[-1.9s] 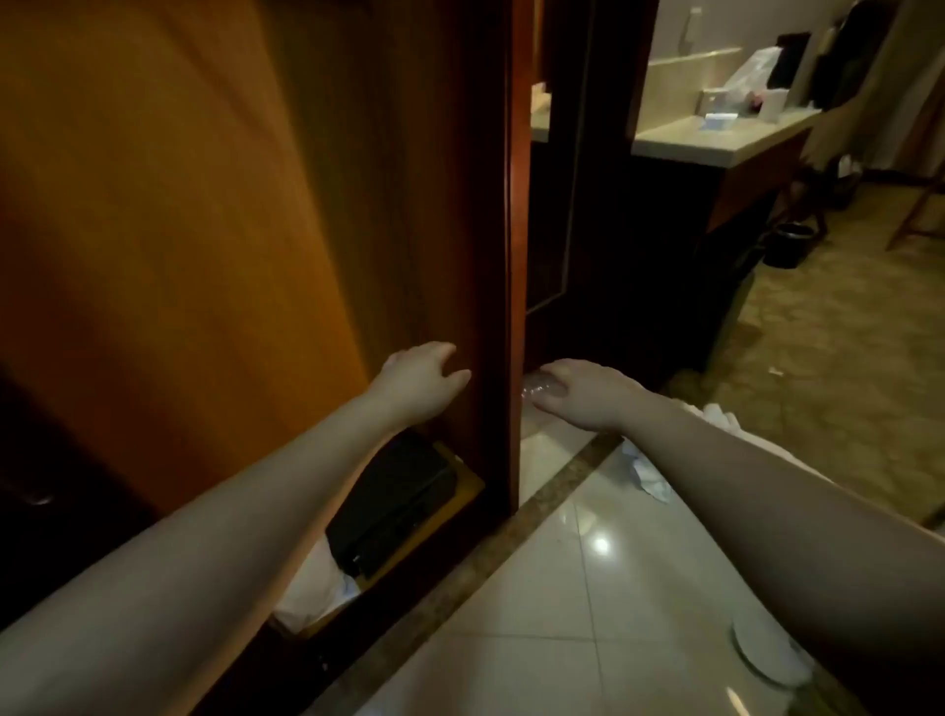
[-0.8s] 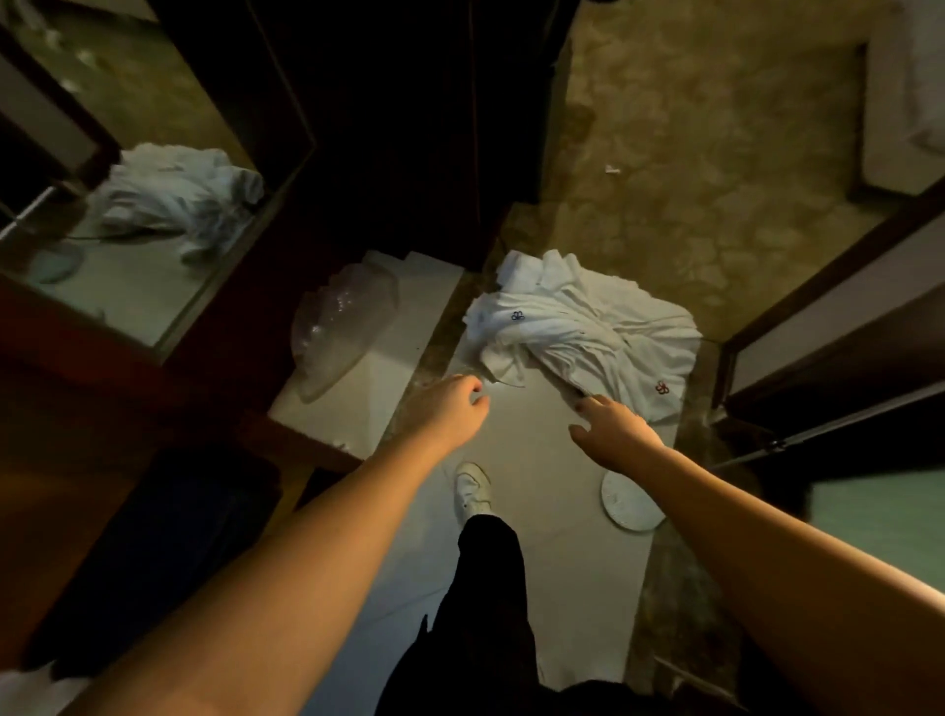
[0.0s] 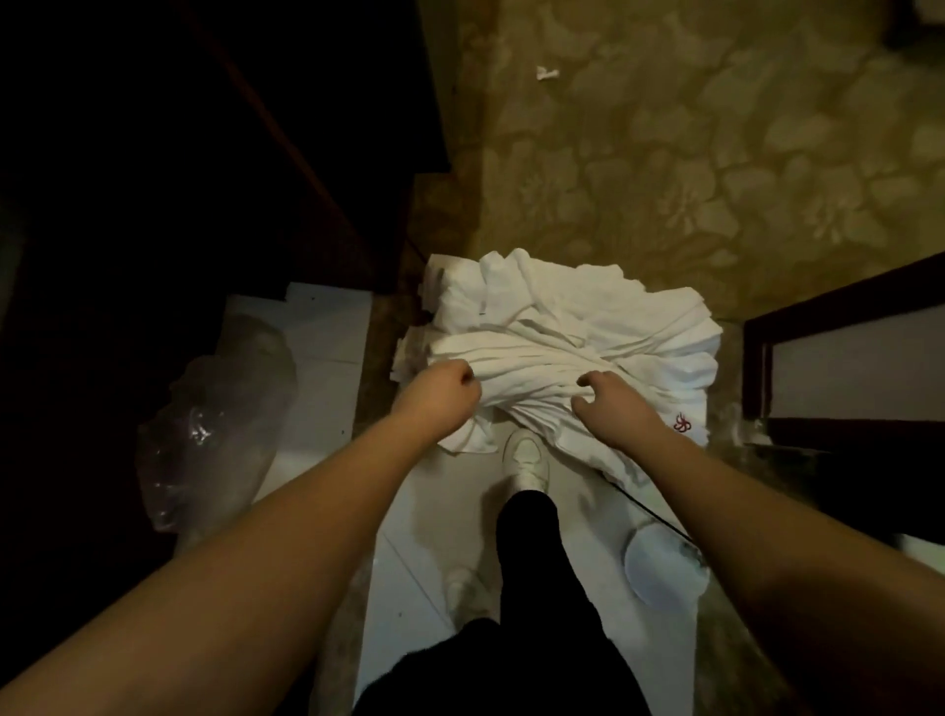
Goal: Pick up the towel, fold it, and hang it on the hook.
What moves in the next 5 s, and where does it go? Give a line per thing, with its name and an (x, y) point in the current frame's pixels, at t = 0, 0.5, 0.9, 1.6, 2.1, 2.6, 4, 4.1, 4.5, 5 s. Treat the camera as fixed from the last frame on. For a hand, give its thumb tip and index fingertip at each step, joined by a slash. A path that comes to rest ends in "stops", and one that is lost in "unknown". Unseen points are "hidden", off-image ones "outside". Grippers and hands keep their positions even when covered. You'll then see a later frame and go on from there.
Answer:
white towel with purple flower logo: (546, 303) (546, 303) (562, 306) (551, 310) (541, 298) (522, 243) hidden hidden hidden hidden
left hand: (474, 384)/(465, 396) (529, 286)/(520, 281) (527, 308)/(533, 306) (523, 301)/(520, 297) (525, 247)/(519, 237) (451, 131)/(449, 142) unknown
right hand: (574, 397)/(581, 380) (553, 320)/(563, 319) (540, 322)/(539, 324) (540, 332)/(547, 331) (585, 248)/(590, 257) (604, 167)/(609, 189) unknown

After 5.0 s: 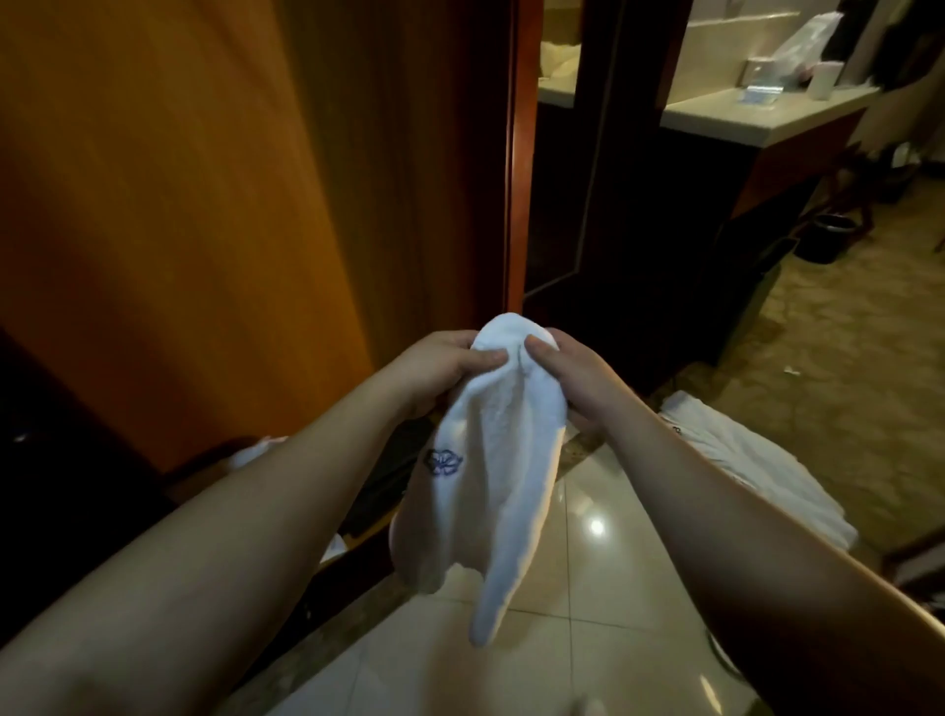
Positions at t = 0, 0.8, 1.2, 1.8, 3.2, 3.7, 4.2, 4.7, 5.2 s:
white towel with purple flower logo: (490, 469) (475, 436) (456, 399) (434, 401) (469, 429) (472, 397) (483, 382) (423, 368) (432, 347)
left hand: (507, 351)/(514, 349) (340, 437)/(316, 432) (303, 353)/(298, 346) (303, 298)/(314, 294) (440, 302)/(468, 302) (410, 338)/(383, 336) (402, 307)/(392, 297) (358, 240)/(354, 244) (275, 157)/(293, 190)
right hand: (519, 338)/(510, 335) (551, 256)/(542, 264) (579, 232)/(577, 243) (530, 237)/(531, 255) (442, 326)/(432, 266) (471, 259)/(445, 236) (519, 244)/(493, 236) (502, 242)/(487, 248) (499, 156)/(487, 161)

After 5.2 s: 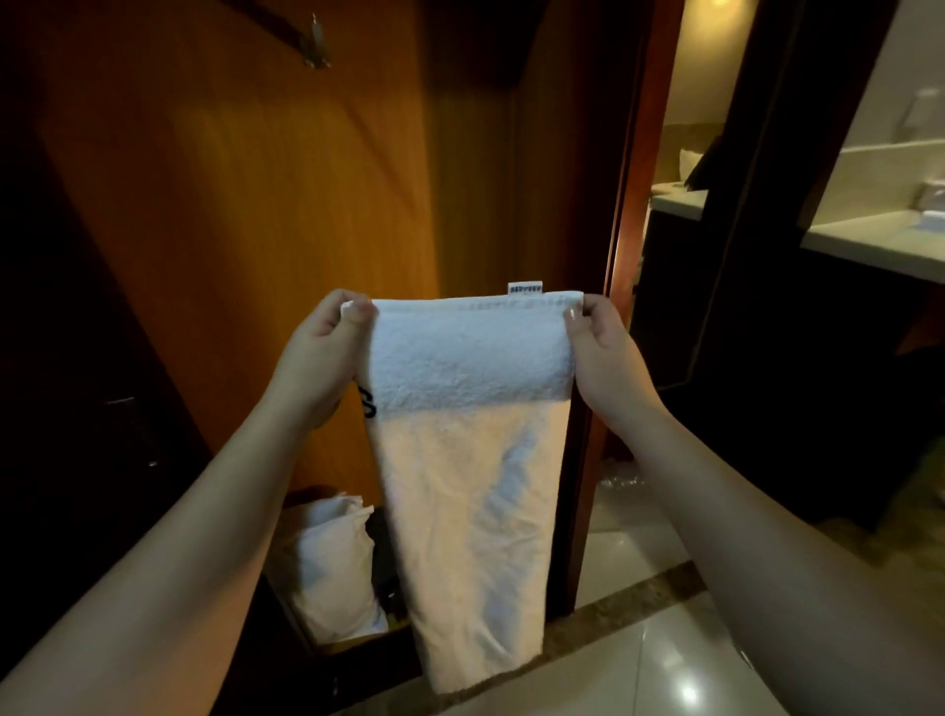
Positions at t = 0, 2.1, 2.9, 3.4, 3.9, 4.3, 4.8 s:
white towel with purple flower logo: (470, 480) (479, 591) (483, 558) (487, 523) (499, 476) (484, 430) (501, 406)
left hand: (367, 294)/(374, 321) (458, 494)/(473, 507) (471, 404)/(482, 427) (461, 353)/(484, 396) (489, 347)/(484, 351) (465, 272)/(467, 277) (455, 241)/(453, 255)
right hand: (569, 304)/(556, 307) (499, 483)/(477, 483) (454, 500)/(462, 437) (481, 411)/(476, 429) (508, 282)/(498, 294) (495, 388)/(484, 371) (506, 360)/(488, 348)

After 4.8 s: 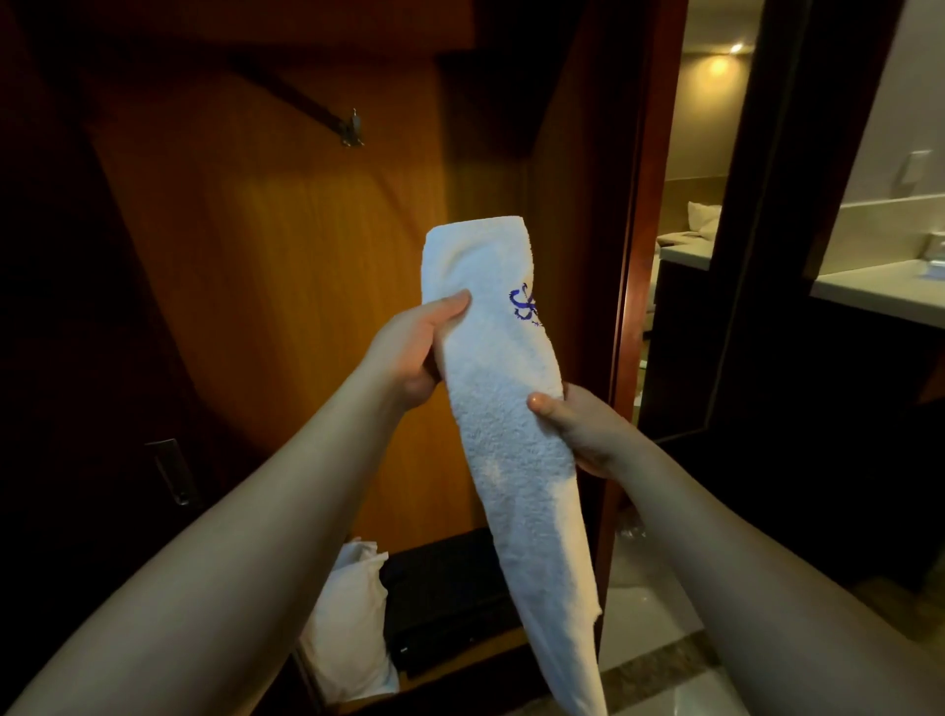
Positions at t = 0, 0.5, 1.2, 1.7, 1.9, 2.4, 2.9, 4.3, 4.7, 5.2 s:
white towel with purple flower logo: (517, 450) (516, 471) (546, 460) (528, 438) (516, 410) (491, 315) (506, 269) (329, 72) (339, 94) (335, 99)
left hand: (474, 299)/(473, 311) (491, 281)/(482, 286) (512, 435)/(519, 446) (507, 467)/(507, 470) (488, 423)/(480, 427) (470, 352)/(529, 359) (419, 296)/(438, 304) (197, 32)/(252, 99) (241, 55)/(266, 105) (243, 67)/(266, 107)
right hand: (521, 407)/(504, 395) (530, 489)/(498, 467) (563, 341)/(547, 349) (564, 304)/(555, 314) (554, 289)/(551, 301) (495, 226)/(513, 249) (561, 217)/(570, 247) (416, 25)/(417, 54) (403, 58)/(407, 90) (392, 71)/(393, 95)

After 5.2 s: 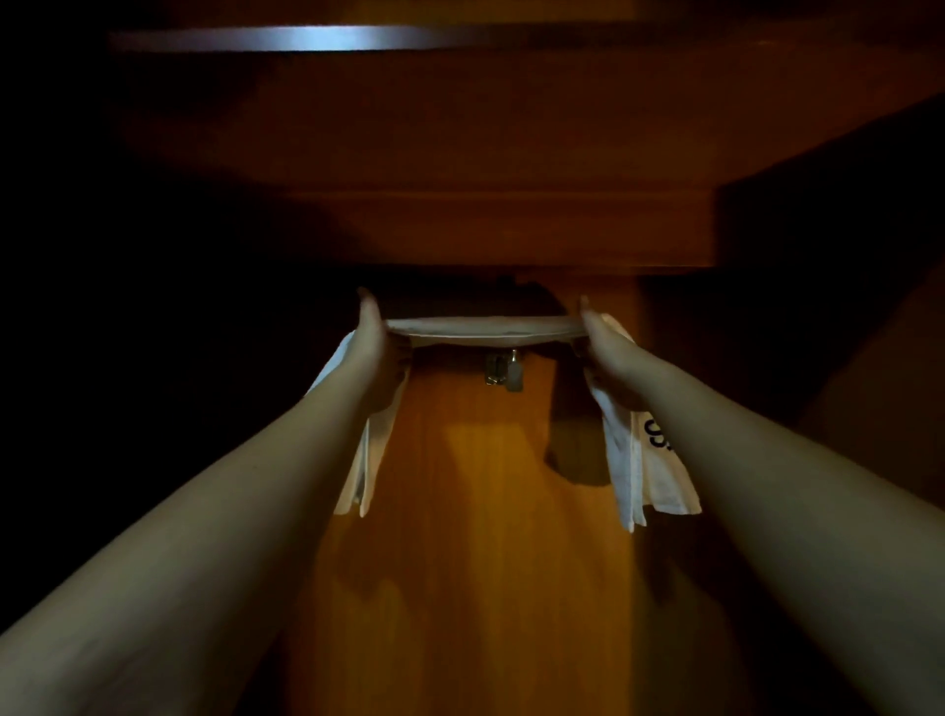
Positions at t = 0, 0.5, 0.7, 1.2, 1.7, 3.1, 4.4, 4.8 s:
white towel with purple flower logo: (487, 329) (511, 373) (514, 396) (496, 521) (488, 631) stops
left hand: (370, 288)/(396, 333) (410, 398)/(437, 437) (466, 444)/(469, 455) (460, 520)/(485, 578) outside unknown
right hand: (580, 294)/(571, 323) (570, 388)/(562, 392) (551, 433)/(547, 437) (523, 572)/(525, 572) outside unknown

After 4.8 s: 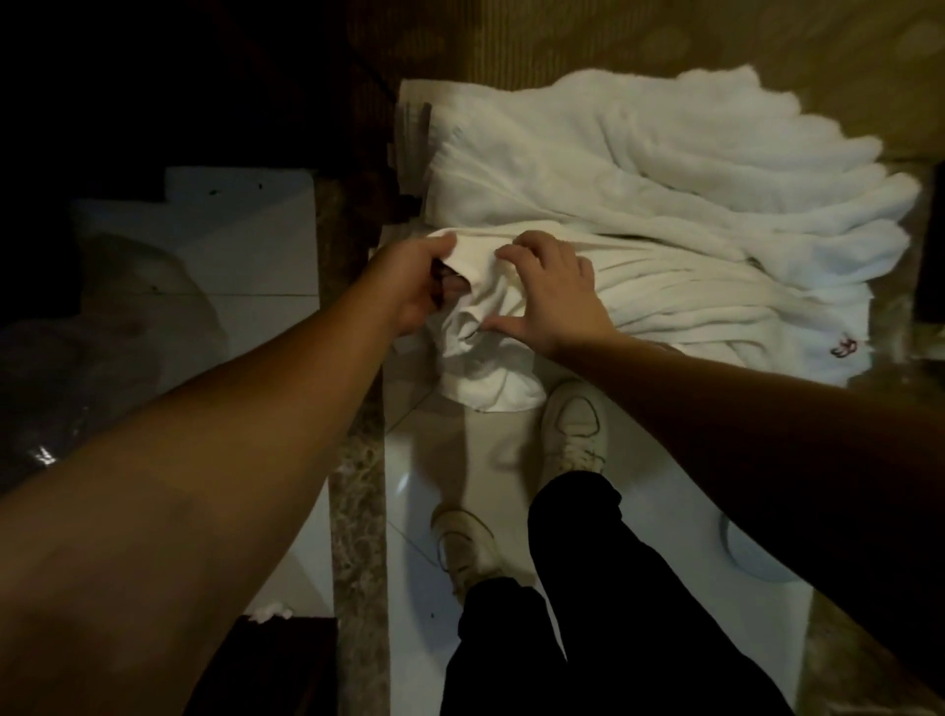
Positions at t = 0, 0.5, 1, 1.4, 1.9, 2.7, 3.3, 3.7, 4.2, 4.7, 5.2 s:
white towel with purple flower logo: (524, 288) (683, 363) hidden hidden hidden hidden hidden hidden hidden hidden hidden
left hand: (451, 245)/(462, 253) (572, 228)/(613, 238) unknown
right hand: (480, 327)/(501, 254) (652, 320)/(645, 319) unknown

